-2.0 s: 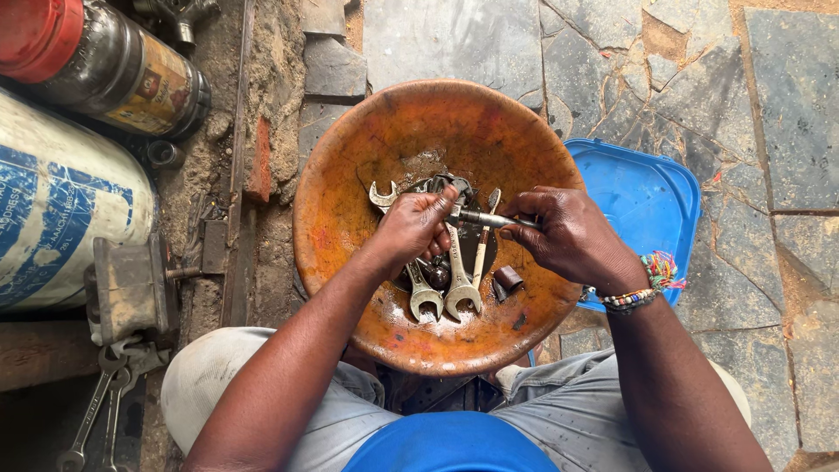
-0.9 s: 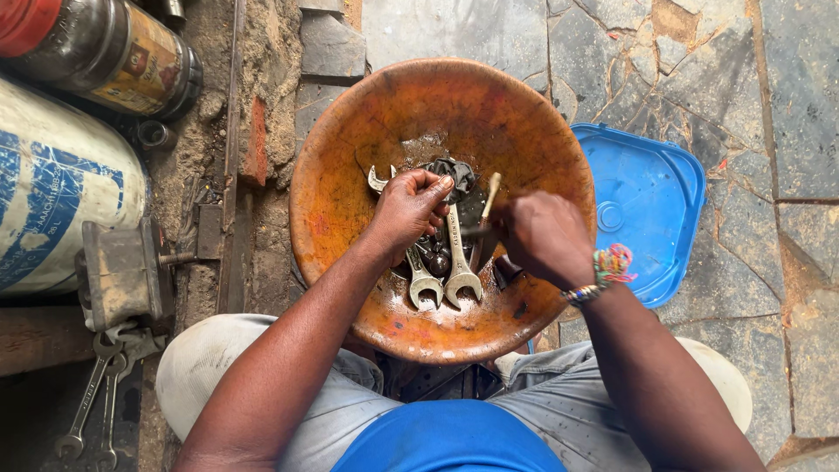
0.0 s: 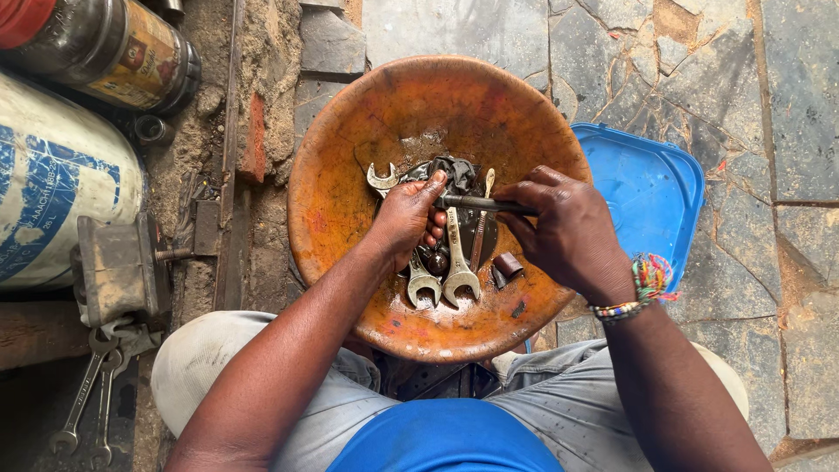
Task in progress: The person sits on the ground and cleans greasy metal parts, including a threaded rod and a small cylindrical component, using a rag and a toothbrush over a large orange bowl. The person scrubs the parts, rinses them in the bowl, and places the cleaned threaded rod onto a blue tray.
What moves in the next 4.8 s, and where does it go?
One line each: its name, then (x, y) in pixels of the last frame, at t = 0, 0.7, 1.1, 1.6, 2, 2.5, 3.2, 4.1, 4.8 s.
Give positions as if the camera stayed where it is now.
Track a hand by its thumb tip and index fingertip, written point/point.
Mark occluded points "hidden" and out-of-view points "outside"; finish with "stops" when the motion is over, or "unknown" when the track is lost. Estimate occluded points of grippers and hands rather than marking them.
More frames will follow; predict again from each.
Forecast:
threaded metal rod: (482, 203) (476, 200) (478, 198) (480, 198) (482, 199) (473, 197) (474, 186) (465, 186) (457, 191)
small hex nut: hidden hidden (441, 186) (443, 188) (443, 187) (435, 179) (437, 165) (433, 159) (420, 168)
left hand: (442, 174)/(441, 203) (437, 171)/(438, 193) (435, 169)/(447, 184) (439, 171)/(449, 187) (438, 170)/(449, 184) (432, 154)/(437, 182) (437, 153)/(436, 176) (428, 151)/(438, 153) (416, 145)/(441, 145)
right hand: (497, 216)/(500, 201) (490, 219)/(499, 206) (492, 212)/(497, 201) (492, 212)/(500, 196) (494, 215)/(503, 206) (490, 211)/(498, 203) (495, 203)/(499, 203) (485, 204)/(481, 227) (473, 205)/(469, 227)

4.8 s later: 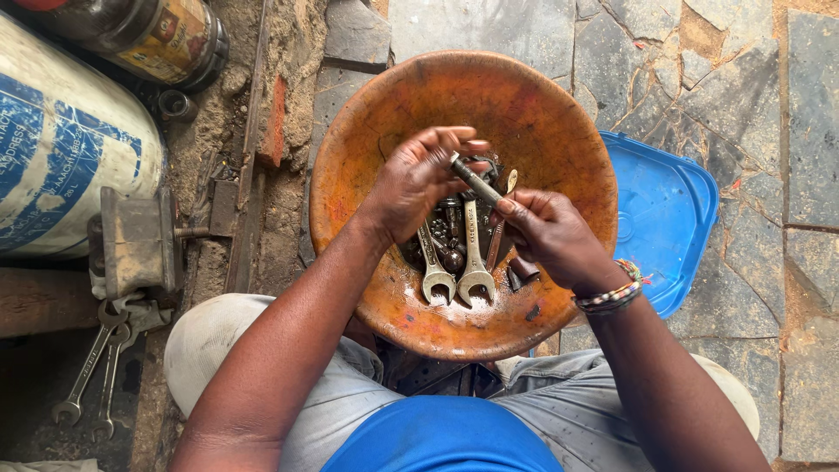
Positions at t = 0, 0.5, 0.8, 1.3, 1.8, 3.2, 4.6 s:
threaded metal rod: (481, 187) (477, 192) (481, 188) (507, 163) (529, 157) (555, 189) (499, 196)
small hex nut: (443, 162) (433, 167) (428, 170) hidden hidden (468, 143) (460, 169)
left hand: (445, 138)/(467, 140) (431, 129)/(433, 148) (419, 125)/(437, 140) (486, 192)/(477, 185) (450, 229)/(446, 219) (462, 125)/(457, 139) (446, 143)/(453, 148)
right hand: (496, 202)/(490, 224) (483, 213)/(498, 208) (488, 208)/(497, 203) (514, 186)/(523, 186) (532, 179)/(543, 180) (561, 210)/(573, 201) (515, 217)/(511, 214)

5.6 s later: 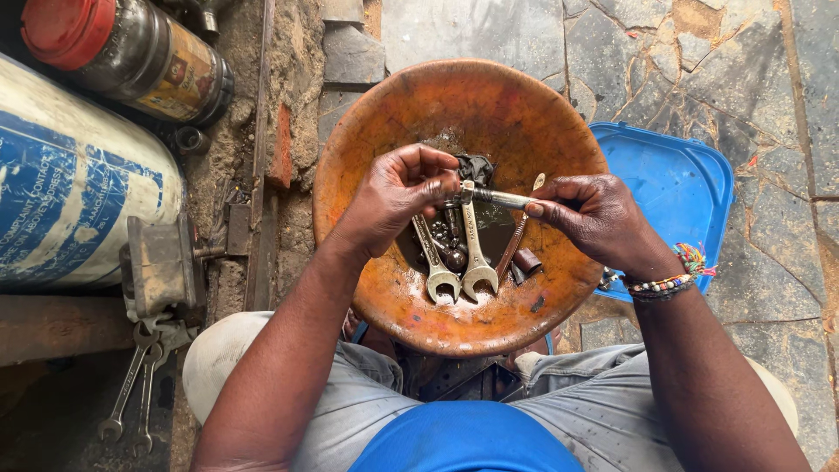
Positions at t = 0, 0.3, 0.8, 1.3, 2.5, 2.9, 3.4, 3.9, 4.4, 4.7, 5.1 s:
left hand: (451, 183)/(455, 175) (452, 181)/(456, 172) (455, 186)/(455, 190) (448, 186)/(451, 176) (454, 189)/(457, 188) (457, 193)/(456, 197) (457, 191)/(456, 186) (464, 207)/(464, 197) (458, 195)/(458, 207) (462, 212)/(466, 182) (461, 198)/(461, 195)
right hand: (532, 210)/(530, 209) (530, 211)/(529, 211) (527, 211)/(526, 207) (526, 213)/(525, 212) (525, 212)/(526, 211) (521, 215)/(525, 218) stops

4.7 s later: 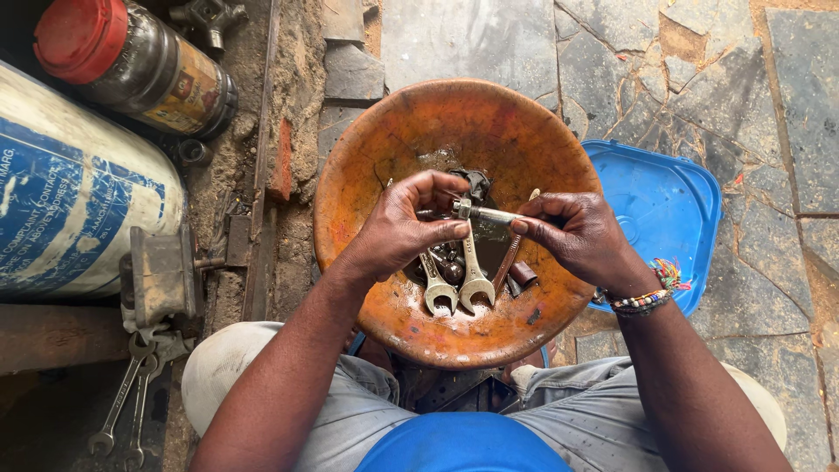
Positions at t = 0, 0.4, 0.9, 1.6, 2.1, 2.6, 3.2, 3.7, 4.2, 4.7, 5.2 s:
threaded metal rod: (497, 216) (497, 216) (497, 221) (495, 220) (491, 216) (487, 220) (490, 222) (492, 231) (486, 219) stops
left hand: (463, 223)/(466, 194) (462, 210)/(461, 207) (464, 223)/(462, 212) (464, 226)/(470, 204) (466, 223)/(472, 198) (461, 213)/(458, 218) (468, 219)/(462, 220) (469, 244)/(468, 204) (471, 224)/(459, 193) (461, 215)/(465, 197) (462, 209)/(461, 211)
right hand: (515, 228)/(517, 226) (517, 225)/(517, 224) (517, 231)/(517, 230) (517, 230)/(512, 227) (515, 230)/(509, 230) (508, 230)/(506, 227) (511, 230)/(511, 227) (503, 243)/(513, 230) (498, 234)/(507, 229) (494, 224)/(487, 237) (496, 232)/(502, 217)

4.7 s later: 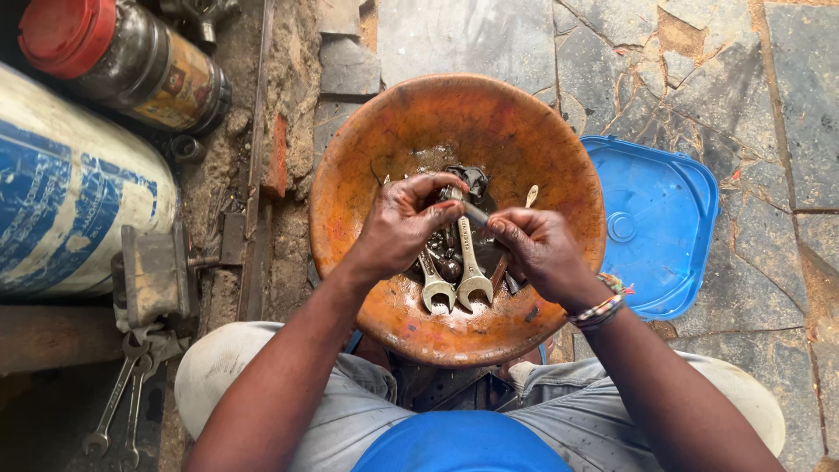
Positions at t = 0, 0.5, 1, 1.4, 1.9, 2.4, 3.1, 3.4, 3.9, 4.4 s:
threaded metal rod: (476, 215) (479, 214) (484, 213) (477, 216) (477, 217) (480, 210) (447, 225) (451, 232) (521, 188) (508, 210)
small hex nut: (451, 197) (449, 202) (454, 201) (450, 197) (451, 201) (446, 188) (471, 176) (481, 171) (499, 163) (487, 195)
left hand: (459, 212)/(463, 194) (460, 206)/(459, 208) (458, 194)/(454, 212) (457, 211)/(459, 194) (456, 197)/(455, 210) (452, 185)/(463, 198) (421, 176)/(437, 216) (426, 176)/(439, 219) (410, 149)/(428, 152) (457, 193)/(459, 180)
right hand: (492, 221)/(485, 234) (494, 228)/(500, 214) (491, 231)/(504, 212) (496, 226)/(486, 241) (486, 229)/(491, 222) (483, 224)/(493, 217) (453, 245)/(448, 246) (456, 249)/(444, 277) (518, 212)/(525, 213) (506, 228)/(514, 220)

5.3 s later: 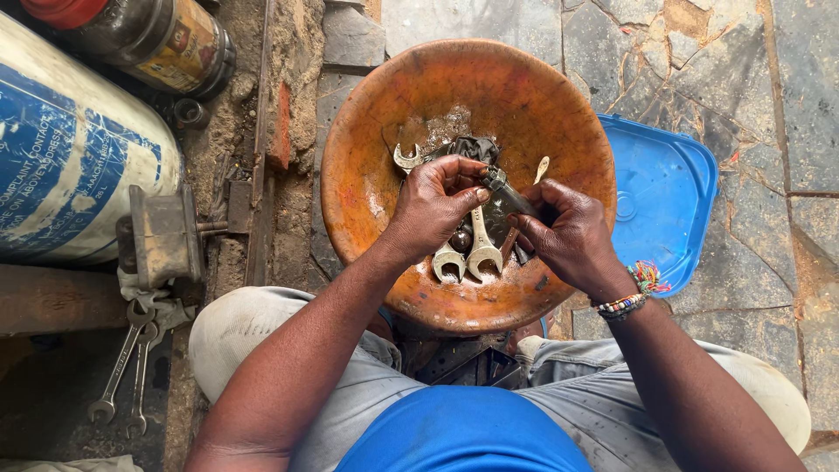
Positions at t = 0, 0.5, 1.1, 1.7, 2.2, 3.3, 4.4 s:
threaded metal rod: (514, 198) (549, 184) (646, 189) (609, 211) (605, 222) hidden hidden
small hex nut: (494, 178) (527, 164) (642, 176) (601, 200) (589, 206) hidden hidden
dark greasy rag: (472, 151) (472, 151) (472, 151) (472, 151) (472, 151) (512, 141) (499, 181)
left hand: (486, 194)/(487, 175) (485, 178)/(488, 171) (501, 151)/(502, 147) (477, 143)/(478, 140) (468, 133)/(470, 132) (457, 154)/(455, 143) (440, 214)/(438, 213)
right hand: (512, 222)/(517, 207) (540, 206)/(542, 195) (631, 200)/(637, 202) (603, 232)/(599, 225) (651, 169)/(654, 167) (529, 149)/(529, 134) (511, 200)/(499, 168)

